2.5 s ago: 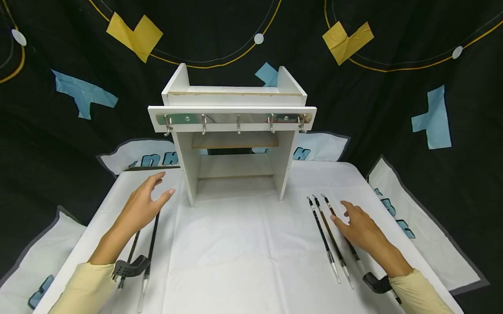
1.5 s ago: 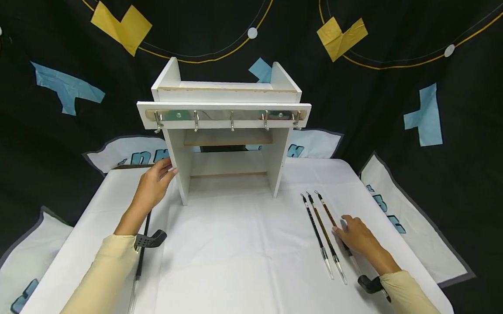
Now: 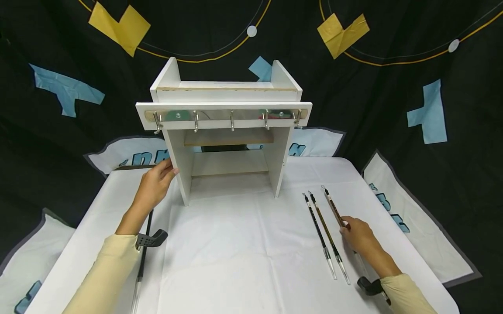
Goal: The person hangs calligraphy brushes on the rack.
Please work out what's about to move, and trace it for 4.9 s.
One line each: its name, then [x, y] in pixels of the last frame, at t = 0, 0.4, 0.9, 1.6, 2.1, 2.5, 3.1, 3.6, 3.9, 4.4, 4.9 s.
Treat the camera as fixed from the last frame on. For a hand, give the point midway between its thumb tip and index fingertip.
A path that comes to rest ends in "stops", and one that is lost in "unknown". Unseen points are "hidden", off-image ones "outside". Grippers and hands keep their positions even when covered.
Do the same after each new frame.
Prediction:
reddish-brown calligraphy brush: [341, 223] [341, 206] [326, 180] [308, 179] [305, 178] [301, 177] [295, 174] [291, 167] stops
right hand: [335, 222] [333, 204] [318, 191] [301, 188] [298, 186] [293, 185] [286, 181] [279, 176] [277, 176] [276, 178] [295, 180]

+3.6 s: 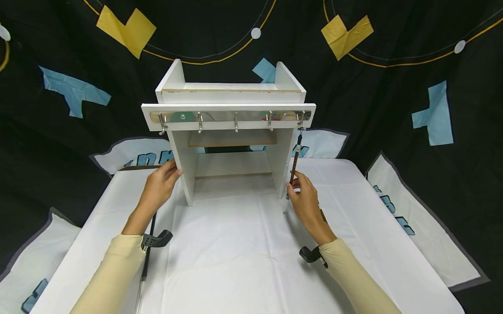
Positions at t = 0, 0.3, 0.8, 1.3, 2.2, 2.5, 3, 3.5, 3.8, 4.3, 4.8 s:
right hand: [282, 178] [281, 178] [279, 179] [299, 181] [323, 221] [324, 230] [325, 230] [324, 230] [324, 229] [326, 228] [328, 224]

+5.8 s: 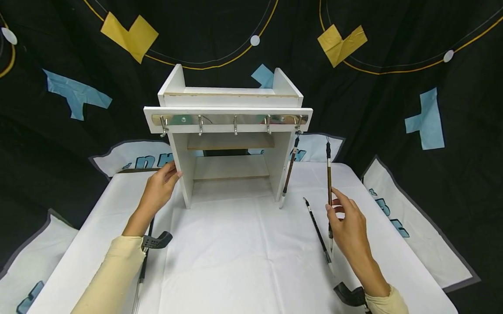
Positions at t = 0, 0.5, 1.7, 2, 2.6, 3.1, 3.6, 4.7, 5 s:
golden-brown calligraphy brush: [329, 190] [315, 187] [280, 183] [279, 184] [276, 186] [275, 184] [269, 179] [264, 171] [264, 171]
right hand: [322, 196] [308, 193] [274, 191] [272, 192] [270, 193] [268, 191] [262, 189] [254, 182] [264, 180]

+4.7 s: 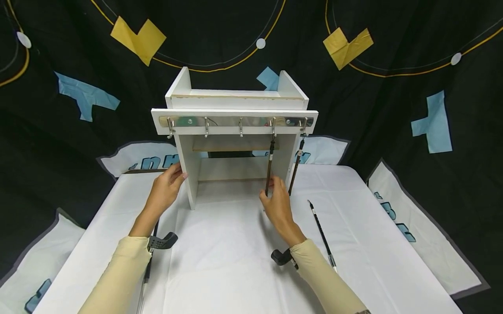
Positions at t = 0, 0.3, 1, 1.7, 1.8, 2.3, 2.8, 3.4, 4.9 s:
black calligraphy brush with white band: [323, 238] [323, 238] [323, 238] [324, 239] [324, 239] [325, 240] [324, 240] [324, 232] [312, 181]
right hand: [259, 183] [269, 182] [322, 198] [317, 230] [317, 230] [314, 233] [313, 232] [316, 226] [306, 185]

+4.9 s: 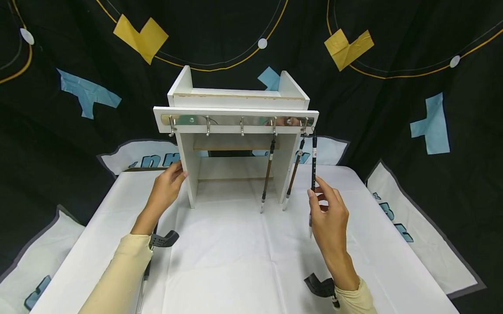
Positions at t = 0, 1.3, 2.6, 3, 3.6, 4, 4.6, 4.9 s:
black calligraphy brush with white band: [313, 181] [255, 182] [249, 179] [245, 178] [243, 175] stops
right hand: [306, 185] [249, 185] [242, 181] [238, 182] [235, 189] [234, 189] [259, 189] [314, 159]

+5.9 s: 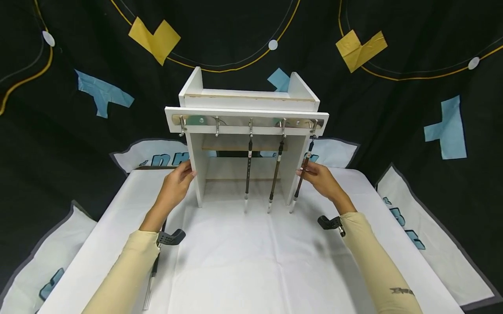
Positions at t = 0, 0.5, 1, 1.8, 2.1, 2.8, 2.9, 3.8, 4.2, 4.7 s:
solid black calligraphy brush: [161, 243] [161, 243] [161, 243] [159, 246] [159, 245] [162, 230] [169, 223] [204, 184] [208, 180] [210, 180]
left hand: [189, 165] [188, 167] [161, 207] [158, 232] [158, 232] [162, 214] [168, 205] [200, 178] [205, 173] [206, 174]

